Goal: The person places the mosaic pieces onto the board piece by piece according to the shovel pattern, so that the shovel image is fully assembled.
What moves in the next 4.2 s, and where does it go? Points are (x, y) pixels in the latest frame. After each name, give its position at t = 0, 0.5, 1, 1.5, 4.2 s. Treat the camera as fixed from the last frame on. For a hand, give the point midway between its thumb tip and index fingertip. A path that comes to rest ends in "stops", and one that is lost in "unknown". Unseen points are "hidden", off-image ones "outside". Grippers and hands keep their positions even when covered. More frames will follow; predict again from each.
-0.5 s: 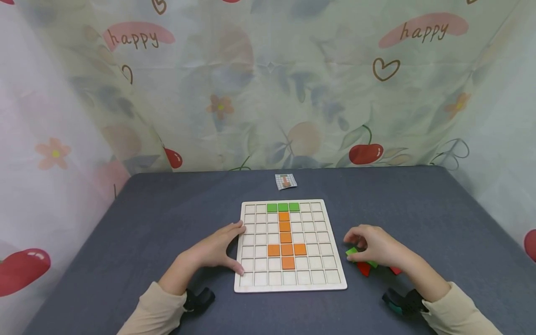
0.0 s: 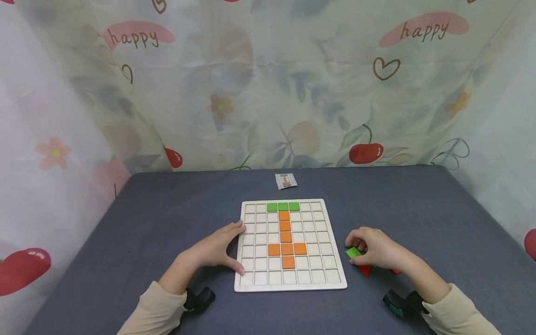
green square tile: (353, 253) (352, 245) (348, 241) (336, 243) (302, 262)
right hand: (344, 253) (342, 245) (338, 240) (327, 242) (315, 245)

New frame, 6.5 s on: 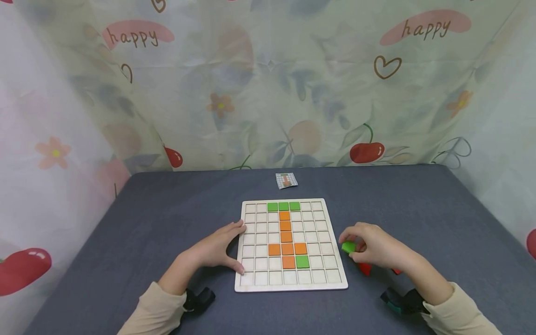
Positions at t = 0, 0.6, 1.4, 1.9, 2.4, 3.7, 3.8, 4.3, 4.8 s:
green square tile: (349, 247) (336, 247) (315, 253) (308, 255) (297, 259) (275, 263) stops
right hand: (342, 247) (330, 247) (314, 252) (307, 254) (297, 257) (274, 260) (274, 260) (283, 252) (330, 231)

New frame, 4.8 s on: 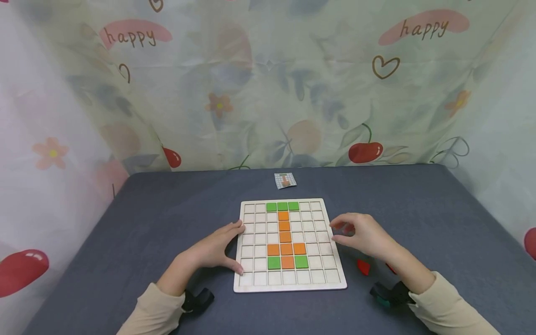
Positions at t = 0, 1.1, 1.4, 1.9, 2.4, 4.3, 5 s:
green square tile: hidden (375, 240) (373, 240) (363, 237) (347, 240) (309, 260) (297, 270)
right hand: (329, 231) (366, 240) (365, 239) (354, 236) (340, 238) (307, 259) (297, 268)

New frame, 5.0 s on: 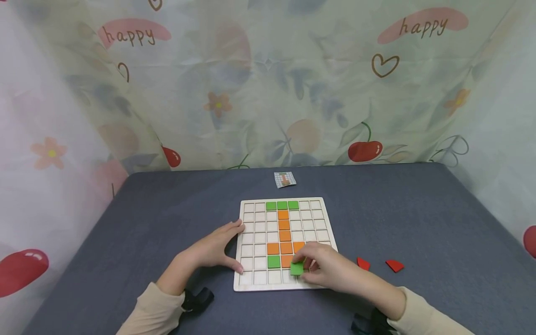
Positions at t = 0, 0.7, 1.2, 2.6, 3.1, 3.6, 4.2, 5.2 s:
red quarter-circle tile: (363, 264) (363, 264) (363, 264) (363, 264) (361, 260) (354, 252) (340, 249) (314, 269)
right hand: (297, 266) (292, 273) (290, 271) (355, 262) (357, 259) (350, 251) (333, 249) (309, 268)

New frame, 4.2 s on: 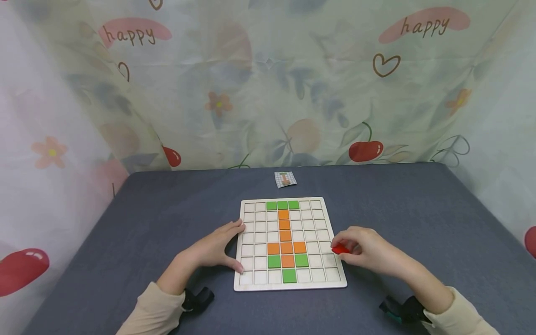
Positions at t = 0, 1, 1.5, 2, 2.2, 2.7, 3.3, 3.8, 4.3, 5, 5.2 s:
red quarter-circle tile: (340, 249) (315, 269) (309, 274) (305, 275) stops
red quarter-circle tile: (395, 266) (395, 266) (395, 266) (395, 266) (395, 266) (395, 266) (395, 266) (395, 266) (392, 263) (391, 263) (387, 258)
right hand: (334, 249) (309, 268) (303, 273) (300, 274) (299, 274) (297, 274) (302, 268) (347, 244) (383, 259) (385, 262) (381, 259)

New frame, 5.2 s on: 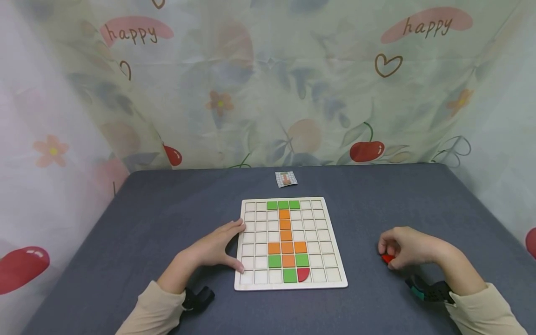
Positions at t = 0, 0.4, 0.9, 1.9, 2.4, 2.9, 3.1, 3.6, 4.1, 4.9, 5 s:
red quarter-circle tile: (388, 259) (369, 254) (347, 252) (325, 251) (318, 253) (301, 266) (296, 270) (281, 277) (276, 275) stops
right hand: (382, 259) (361, 254) (341, 252) (317, 255) (309, 258) (294, 269) (289, 271) (276, 278) stops

